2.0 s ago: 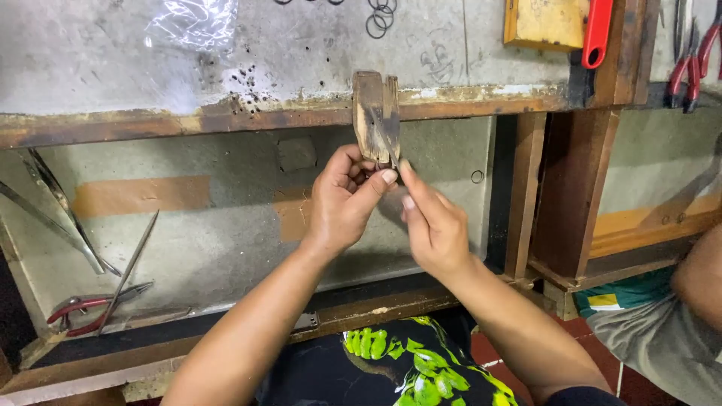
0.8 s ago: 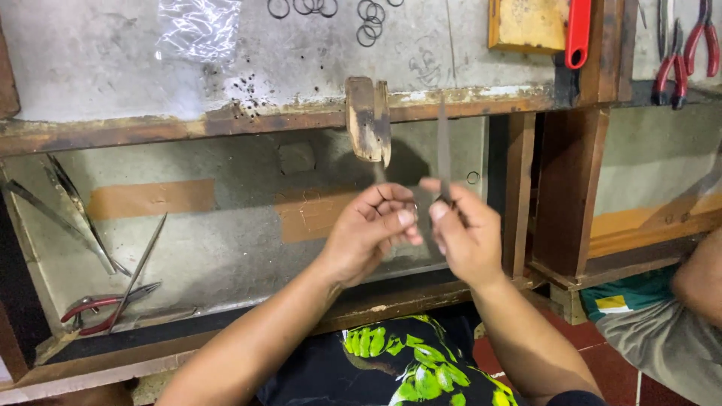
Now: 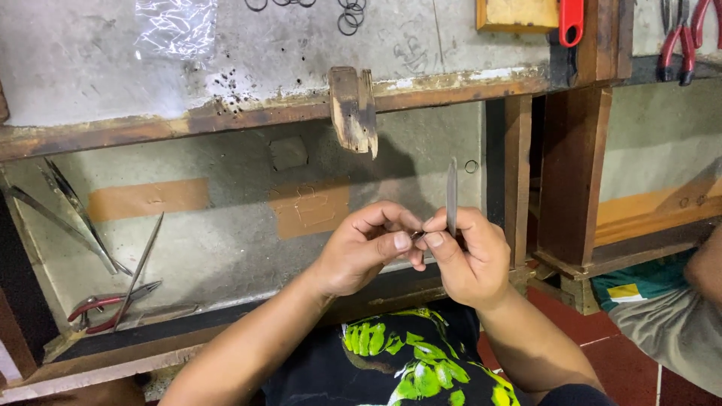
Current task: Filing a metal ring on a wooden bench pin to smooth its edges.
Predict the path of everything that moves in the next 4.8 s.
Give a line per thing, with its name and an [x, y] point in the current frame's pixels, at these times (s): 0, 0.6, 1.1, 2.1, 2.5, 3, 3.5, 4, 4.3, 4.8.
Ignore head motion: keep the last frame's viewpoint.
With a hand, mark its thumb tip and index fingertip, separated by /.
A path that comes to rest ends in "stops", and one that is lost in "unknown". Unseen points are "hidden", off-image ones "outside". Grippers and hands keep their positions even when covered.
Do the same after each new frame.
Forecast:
flat metal hand file: [451, 203] [426, 196] [413, 185] [402, 147] [390, 152] [386, 154] [387, 150] [393, 172] [400, 183] [415, 185]
small dark metal ring: [417, 235] [406, 212] [397, 199] [383, 181] [373, 177] [371, 179] [376, 169] [376, 165] stops
left hand: [408, 239]/[418, 223] [400, 217]/[404, 208] [389, 196]/[395, 198] [376, 181]/[384, 180] [369, 179]/[383, 181] [362, 177]/[372, 181] [365, 164]/[380, 177] [365, 164]/[380, 178] [365, 164]/[377, 180] [368, 165]/[372, 180]
right hand: [426, 230]/[419, 227] [420, 211]/[412, 202] [401, 202]/[403, 193] [408, 186]/[397, 180] [402, 192]/[390, 183] [396, 196]/[397, 178] [405, 192]/[398, 170] [413, 207]/[405, 176] [419, 217]/[410, 193] [433, 221]/[433, 195]

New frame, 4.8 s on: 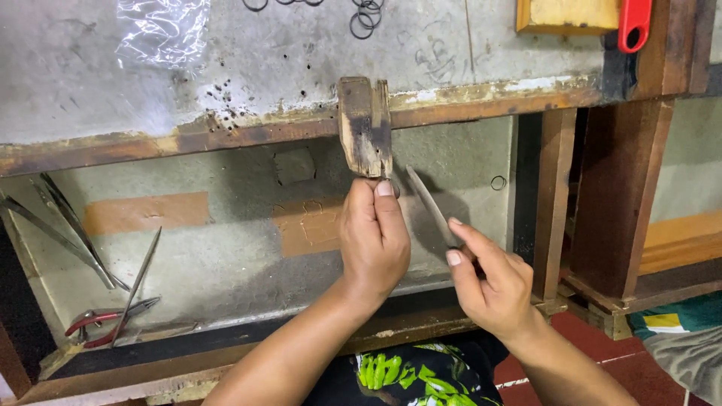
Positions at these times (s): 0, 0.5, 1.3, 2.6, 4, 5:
flat metal hand file: [434, 211] [428, 217] [421, 211] [385, 171] [389, 162] [417, 204]
right hand: [454, 253]/[456, 224] [459, 265]/[455, 240] [453, 254]/[451, 232] [428, 211]/[407, 191] [430, 212]/[415, 187] [446, 243]/[437, 220]

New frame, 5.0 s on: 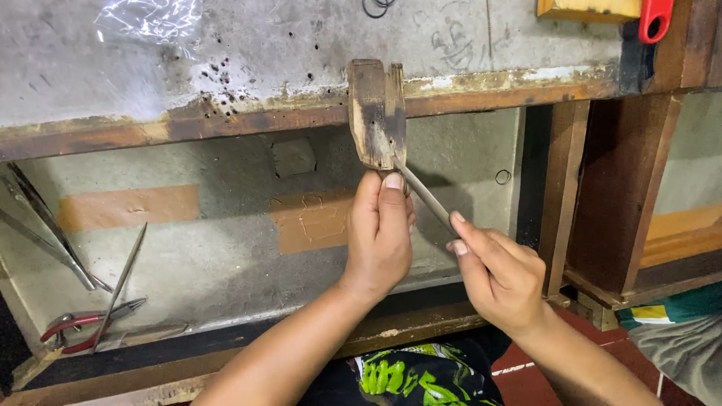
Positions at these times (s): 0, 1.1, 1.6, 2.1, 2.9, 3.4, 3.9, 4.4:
flat metal hand file: [430, 201] [413, 174] [414, 149] [416, 179] [404, 139] [425, 195] [421, 143] [490, 223]
small dark metal ring: [402, 184] [402, 183] [401, 181] [399, 179] [398, 179] [394, 177] [396, 177] [448, 239]
left hand: [393, 181]/[409, 204] [392, 179]/[407, 204] [392, 177]/[405, 196] [394, 175]/[405, 194] [395, 174]/[407, 193] [399, 175]/[401, 193] [395, 172]/[404, 191] [441, 247]/[441, 228]
right hand: [460, 241]/[452, 218] [446, 222]/[437, 195] [450, 205]/[439, 173] [447, 226]/[438, 204] [440, 191]/[430, 161] [452, 235]/[443, 212] [451, 201]/[445, 172] [455, 264]/[465, 251]

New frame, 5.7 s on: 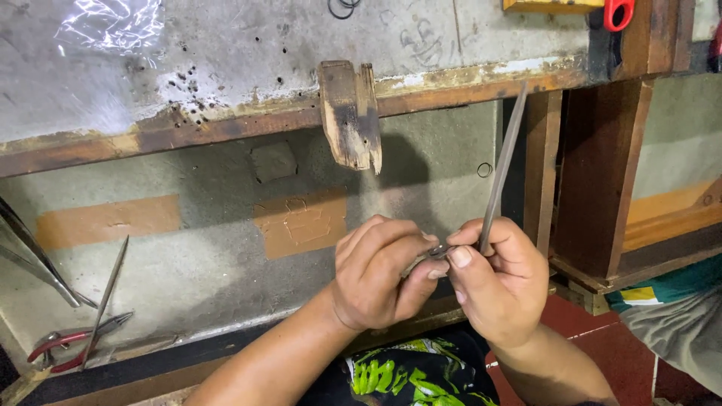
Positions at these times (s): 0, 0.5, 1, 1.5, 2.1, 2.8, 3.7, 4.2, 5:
flat metal hand file: [500, 180] [420, 178] [392, 165] [371, 160] [367, 161] [360, 160] [426, 215] [419, 180] [409, 191]
small dark metal ring: [441, 250] [400, 203] [383, 182] [380, 178] [379, 178] [379, 178] [408, 239] [394, 218] [388, 184]
left hand: [437, 268]/[428, 240] [386, 208]/[393, 206] [377, 185]/[376, 190] [375, 182]/[374, 191] [375, 182]/[374, 194] [376, 181]/[371, 193] [394, 235]/[416, 222] [378, 217]/[396, 223] [375, 185]/[382, 194]
right hand: [458, 250]/[454, 245] [445, 225]/[434, 205] [429, 193]/[419, 195] [412, 174]/[406, 182] [408, 177]/[404, 182] [406, 174]/[402, 179] [418, 249]/[418, 233] [433, 227]/[421, 210] [436, 233]/[429, 205]

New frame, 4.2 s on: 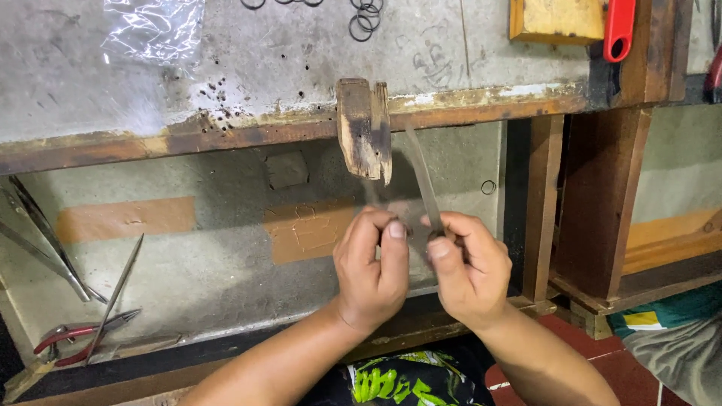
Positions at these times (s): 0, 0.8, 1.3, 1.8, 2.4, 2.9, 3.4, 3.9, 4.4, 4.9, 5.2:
flat metal hand file: [426, 192] [416, 202] [424, 216] [429, 216] [424, 214] [403, 175] [375, 161] [398, 187] [423, 191] [421, 210] [411, 164]
small dark metal ring: [402, 226] [396, 194] [398, 194] [396, 193] stops
left hand: [387, 224]/[403, 231] [385, 194]/[391, 204] [388, 197]/[388, 207] [386, 195]/[391, 207] [384, 191]/[391, 212] stops
right hand: [439, 237]/[427, 220] [440, 244]/[435, 216] [451, 257]/[449, 233] [454, 258]/[456, 234] [451, 254]/[449, 232] [439, 222]/[429, 195] [417, 203]/[401, 180] [429, 220]/[416, 200] [452, 235]/[444, 209] [449, 248]/[442, 226] [441, 215]/[434, 186]

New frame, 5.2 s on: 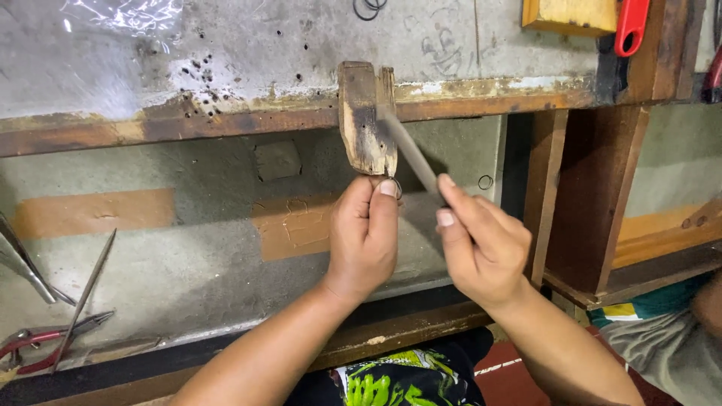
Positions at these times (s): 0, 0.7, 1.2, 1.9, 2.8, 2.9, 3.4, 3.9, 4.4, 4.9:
flat metal hand file: [415, 160] [428, 211] [427, 211] [414, 184] [417, 205] [400, 180] [417, 204] [458, 185] [491, 217] [508, 171]
small dark metal ring: [394, 188] [387, 187] [385, 187] [383, 185] [383, 186] [383, 185] [384, 186] [398, 198] [445, 260] [459, 257]
left hand: [383, 187]/[395, 205] [388, 183]/[391, 203] [387, 185]/[388, 205] [385, 183]/[386, 205] [386, 183]/[385, 208] [387, 184]/[384, 206] [387, 184]/[380, 205] [394, 193]/[403, 210] [429, 260]/[429, 240] [451, 267]/[463, 264]
right hand: [445, 215]/[440, 185] [456, 250]/[448, 226] [458, 248]/[447, 225] [447, 229]/[437, 207] [443, 239]/[434, 216] [436, 225]/[427, 201] [442, 239]/[433, 218] [449, 239]/[444, 211] [449, 265]/[454, 257] [463, 244]/[455, 236]

